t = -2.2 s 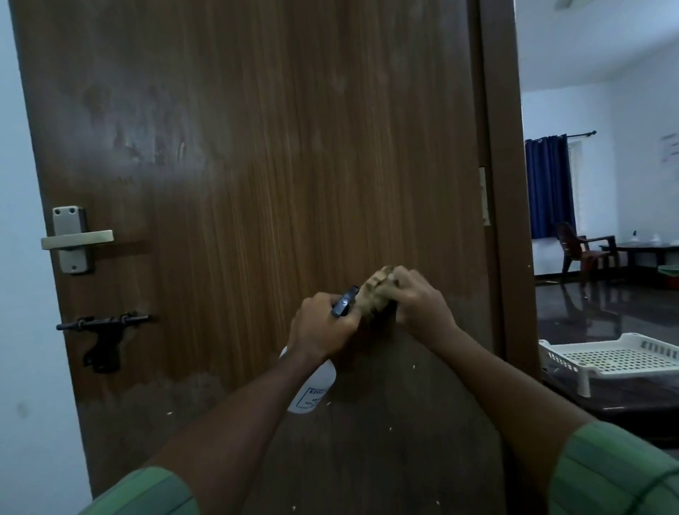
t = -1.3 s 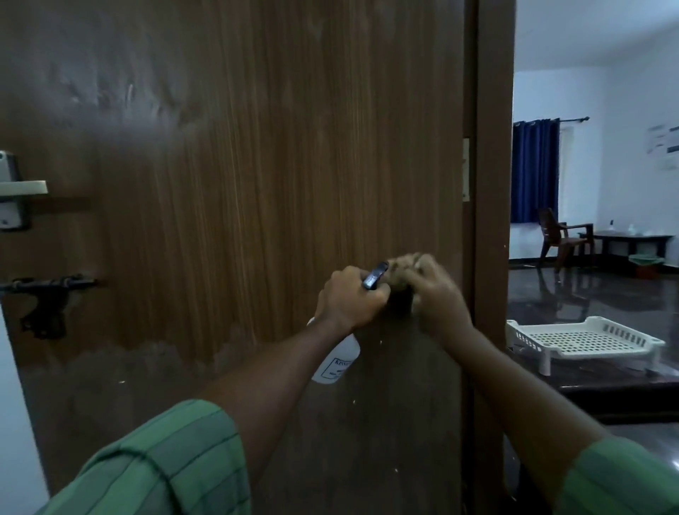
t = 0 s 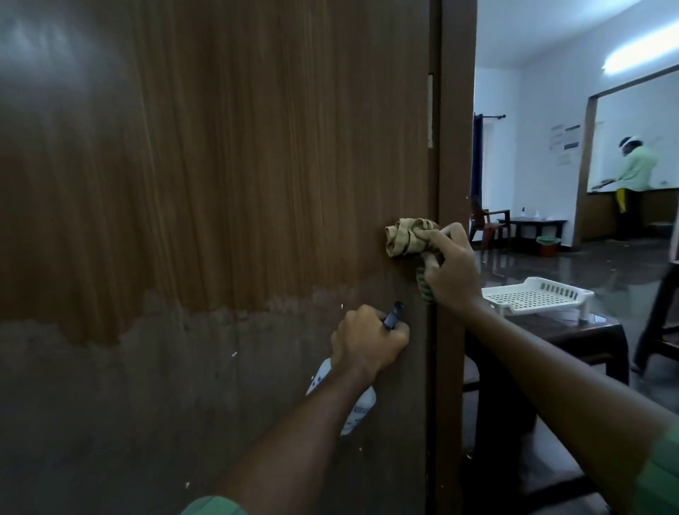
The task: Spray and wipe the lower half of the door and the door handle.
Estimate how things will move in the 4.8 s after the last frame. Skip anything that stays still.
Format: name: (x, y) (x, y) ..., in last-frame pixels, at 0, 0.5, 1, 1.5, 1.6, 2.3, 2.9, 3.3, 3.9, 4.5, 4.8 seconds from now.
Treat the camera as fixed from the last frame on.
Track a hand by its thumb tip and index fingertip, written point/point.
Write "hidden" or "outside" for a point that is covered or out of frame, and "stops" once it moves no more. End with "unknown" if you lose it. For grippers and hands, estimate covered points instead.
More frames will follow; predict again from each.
white spray bottle with black nozzle: (355, 404) (339, 420) (360, 420) (323, 445) (317, 447) (270, 451) (213, 463) (183, 483) (135, 503) (41, 493) (23, 498)
tan checked cloth: (410, 240) (410, 247) (397, 268) (373, 297) (375, 275) (330, 328) (282, 291) (262, 286) (252, 285) (159, 327) (142, 256)
left hand: (398, 325)/(388, 345) (383, 334)/(376, 355) (390, 328)/(386, 354) (352, 348)/(341, 380) (348, 350)/(338, 381) (305, 353)/(300, 375) (254, 355)/(246, 381) (234, 372)/(224, 392) (183, 381)/(176, 409) (108, 360)/(91, 396) (78, 373)/(76, 398)
right hand: (433, 253)/(424, 239) (434, 273)/(416, 248) (412, 293)/(405, 277) (388, 325)/(376, 292) (391, 304)/(383, 273) (327, 352)/(320, 331) (305, 318)/(290, 289) (288, 313)/(273, 284) (267, 312)/(264, 280) (172, 351)/(153, 330) (174, 276)/(154, 249)

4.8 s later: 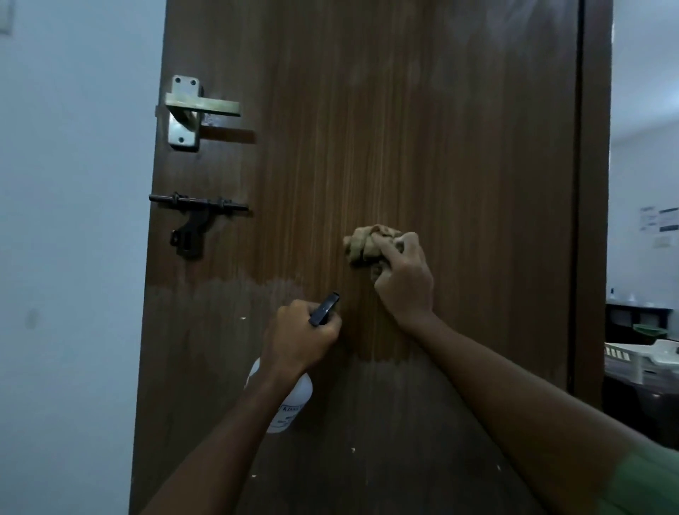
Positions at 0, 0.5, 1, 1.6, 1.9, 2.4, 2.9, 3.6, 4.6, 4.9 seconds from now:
white spray bottle with black nozzle: (291, 397) (274, 376) (262, 381) (159, 408) (117, 426) (77, 444) (97, 416) (74, 484) outside outside
tan checked cloth: (368, 245) (363, 217) (363, 210) (257, 311) (265, 263) (234, 249) (180, 266) (147, 272) (145, 335) (163, 374)
left hand: (333, 315)/(321, 336) (320, 291)/(311, 312) (305, 296)/(296, 315) (257, 340)/(257, 344) (229, 345)/(218, 363) (193, 336)/(178, 366) (150, 331)/(144, 358) (141, 378)/(119, 409) (120, 401)/(107, 438) (139, 395)/(128, 430)
right hand: (386, 262)/(377, 241) (377, 236)/(371, 216) (375, 232)/(372, 212) (265, 343)/(253, 327) (281, 286)/(268, 267) (261, 272)/(247, 242) (208, 287)/(196, 263) (176, 298)/(160, 273) (176, 355)/(168, 330) (184, 399)/(159, 378)

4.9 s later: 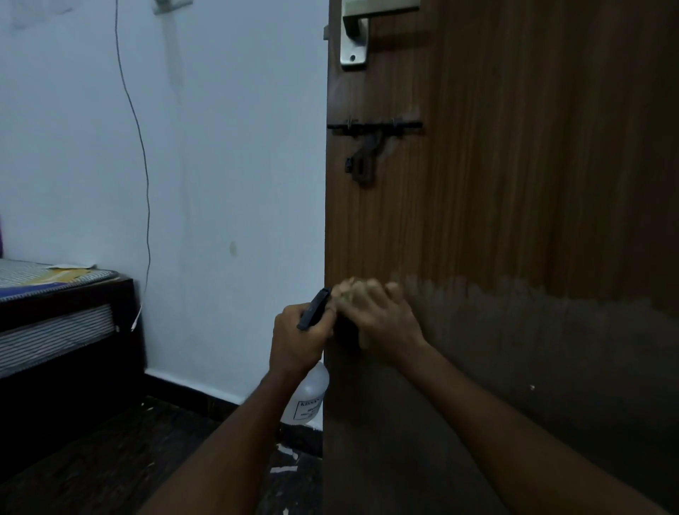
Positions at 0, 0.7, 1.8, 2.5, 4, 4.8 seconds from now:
white spray bottle with black nozzle: (308, 391) (362, 380) (421, 367) (467, 380) (599, 404) (655, 407)
tan checked cloth: (345, 292) (405, 322) (513, 285) (534, 320) outside outside
left hand: (333, 306)/(329, 333) (378, 301)/(379, 319) (455, 292)/(454, 312) (515, 306)/(501, 324) (652, 325)/(645, 345) outside
right hand: (363, 316)/(343, 295) (407, 341)/(399, 318) (528, 308)/(515, 283) (542, 343)/(538, 311) outside outside

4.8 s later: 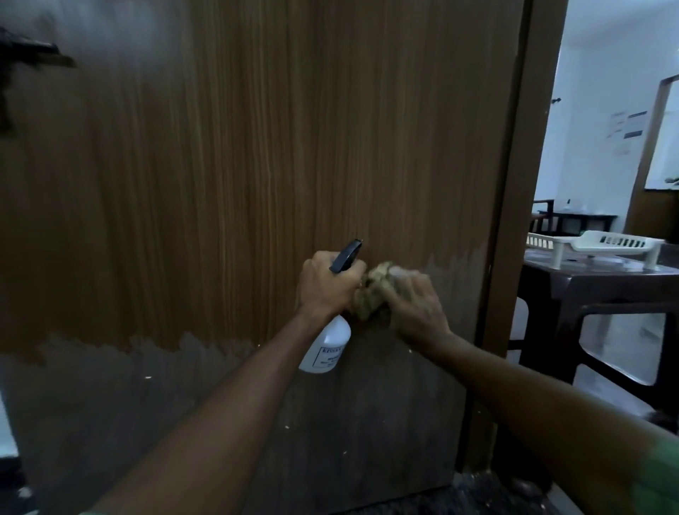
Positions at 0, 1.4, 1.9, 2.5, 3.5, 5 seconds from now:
white spray bottle with black nozzle: (328, 340) (428, 346) (414, 381) (399, 424) (395, 421) (334, 421)
tan checked cloth: (375, 288) (470, 239) (458, 271) (463, 303) (447, 310) (393, 404)
left hand: (358, 264)/(352, 283) (468, 274)/(455, 291) (456, 315)/(442, 330) (451, 360)/(438, 371) (430, 354)/(421, 372) (374, 346)/(357, 370)
right hand: (383, 298)/(378, 280) (495, 258)/(479, 240) (480, 296)/(469, 276) (481, 321)/(473, 297) (459, 328)/(461, 307) (406, 409)/(388, 379)

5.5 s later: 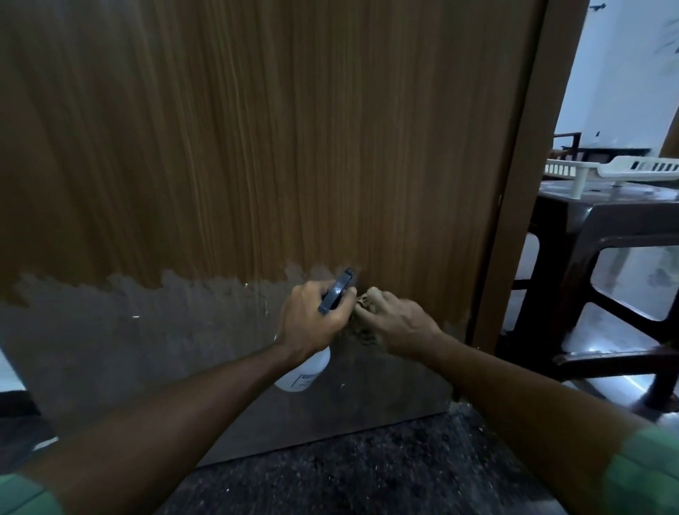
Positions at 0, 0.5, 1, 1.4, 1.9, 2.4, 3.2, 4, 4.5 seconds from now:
white spray bottle with black nozzle: (306, 366) (249, 380) (208, 385) (174, 403) (139, 410) (98, 428) outside outside outside
tan checked cloth: (364, 316) (324, 302) (298, 257) (269, 284) (230, 257) (198, 301) (143, 263) (103, 368) (91, 346)
left hand: (350, 289)/(333, 314) (300, 303)/(278, 327) (263, 302)/(245, 327) (228, 315)/(207, 342) (193, 319)/(169, 348) (163, 335)/(140, 361) (97, 364)/(60, 392) (16, 355)/outside (33, 361)/(5, 386)
right hand: (374, 336)/(359, 300) (333, 312)/(324, 289) (303, 271)/(298, 244) (272, 298)/(258, 269) (243, 272)/(236, 236) (210, 319)/(185, 290) (160, 273)/(152, 237) (137, 373)/(91, 356) (129, 361)/(77, 340)

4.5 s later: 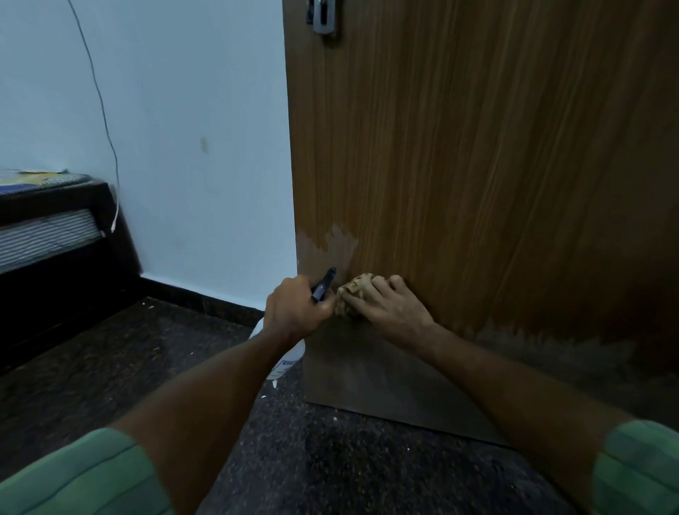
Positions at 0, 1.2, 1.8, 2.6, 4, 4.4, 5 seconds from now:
white spray bottle with black nozzle: (283, 356) (269, 353) (249, 371) (241, 377) (255, 403) (276, 398) (307, 410)
tan checked cloth: (353, 292) (319, 306) (301, 261) (298, 288) (306, 337) (332, 341) (364, 375)
left hand: (332, 292)/(319, 305) (306, 285)/(295, 303) (291, 304)/(274, 321) (289, 313)/(271, 329) (290, 336)/(289, 351) (294, 334)/(296, 347) (347, 351)/(340, 368)
right hand: (374, 312)/(348, 284) (337, 319)/(319, 298) (320, 275)/(304, 251) (320, 300)/(302, 282) (332, 346)/(311, 324) (355, 345)/(334, 328) (379, 370)/(373, 363)

